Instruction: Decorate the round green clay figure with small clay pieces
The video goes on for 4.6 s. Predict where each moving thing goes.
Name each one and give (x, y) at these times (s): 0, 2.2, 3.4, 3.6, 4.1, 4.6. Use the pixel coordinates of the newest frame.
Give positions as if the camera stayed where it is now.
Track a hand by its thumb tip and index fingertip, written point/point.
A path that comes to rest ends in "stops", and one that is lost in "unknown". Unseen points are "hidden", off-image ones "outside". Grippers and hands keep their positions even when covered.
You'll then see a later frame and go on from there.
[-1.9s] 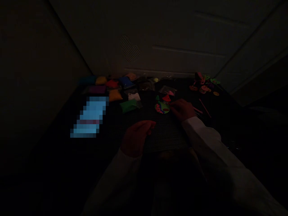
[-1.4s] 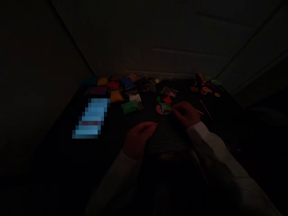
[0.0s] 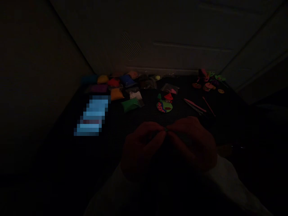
metal scissors with dark handles: (201, 113) (204, 115) (230, 156) (228, 155) (226, 155) (225, 153)
small green clay piece: (166, 128) (177, 130) (189, 130) (190, 131) (190, 132) (188, 134)
left hand: (163, 133)/(164, 131) (173, 137)/(173, 134) (182, 140)/(181, 136) (183, 140)/(183, 138) (181, 142)/(183, 139) (181, 142)/(181, 140)
right hand: (172, 136)/(168, 129) (210, 124)/(206, 117) (272, 187)/(247, 152) (266, 184)/(244, 150) (263, 184)/(242, 150) (261, 184)/(240, 152)

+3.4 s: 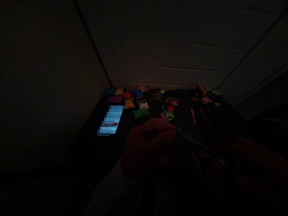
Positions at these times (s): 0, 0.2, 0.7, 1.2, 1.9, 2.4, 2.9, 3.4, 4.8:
metal scissors with dark handles: (212, 152) (211, 152) (210, 152) (210, 151) (208, 152) (208, 148) (196, 138) (192, 138) (189, 122)
small green clay piece: (177, 128) (178, 128) (178, 130) (178, 131) (178, 132) (178, 129) (173, 124) (169, 126) (171, 115)
left hand: (173, 133)/(174, 131) (174, 133)/(174, 132) (173, 134)/(175, 134) (173, 135)/(174, 134) (174, 136)/(175, 136) (173, 135)/(173, 134) (152, 127)/(152, 126) (157, 129)/(157, 127) (169, 118)/(169, 119)
right hand: (235, 171)/(219, 148) (233, 171)/(218, 147) (233, 172)/(218, 147) (231, 172)/(216, 148) (232, 170)/(217, 148) (230, 163)/(215, 145) (210, 149)/(203, 137) (207, 149)/(199, 138) (201, 124)/(194, 118)

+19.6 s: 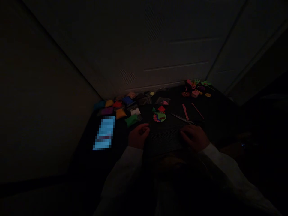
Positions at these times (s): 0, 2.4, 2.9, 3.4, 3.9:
right hand: (182, 134)/(180, 132) (185, 117)/(183, 114) (190, 112)/(191, 111) (183, 116)/(182, 113) (186, 116)/(186, 114)

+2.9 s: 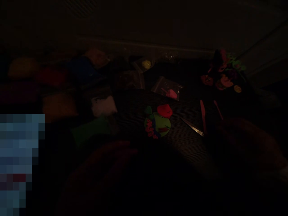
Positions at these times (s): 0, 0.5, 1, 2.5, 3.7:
right hand: (223, 132)/(219, 125) (210, 138)/(207, 129) (213, 138)/(210, 129) (214, 136)/(213, 130) (213, 136)/(213, 131)

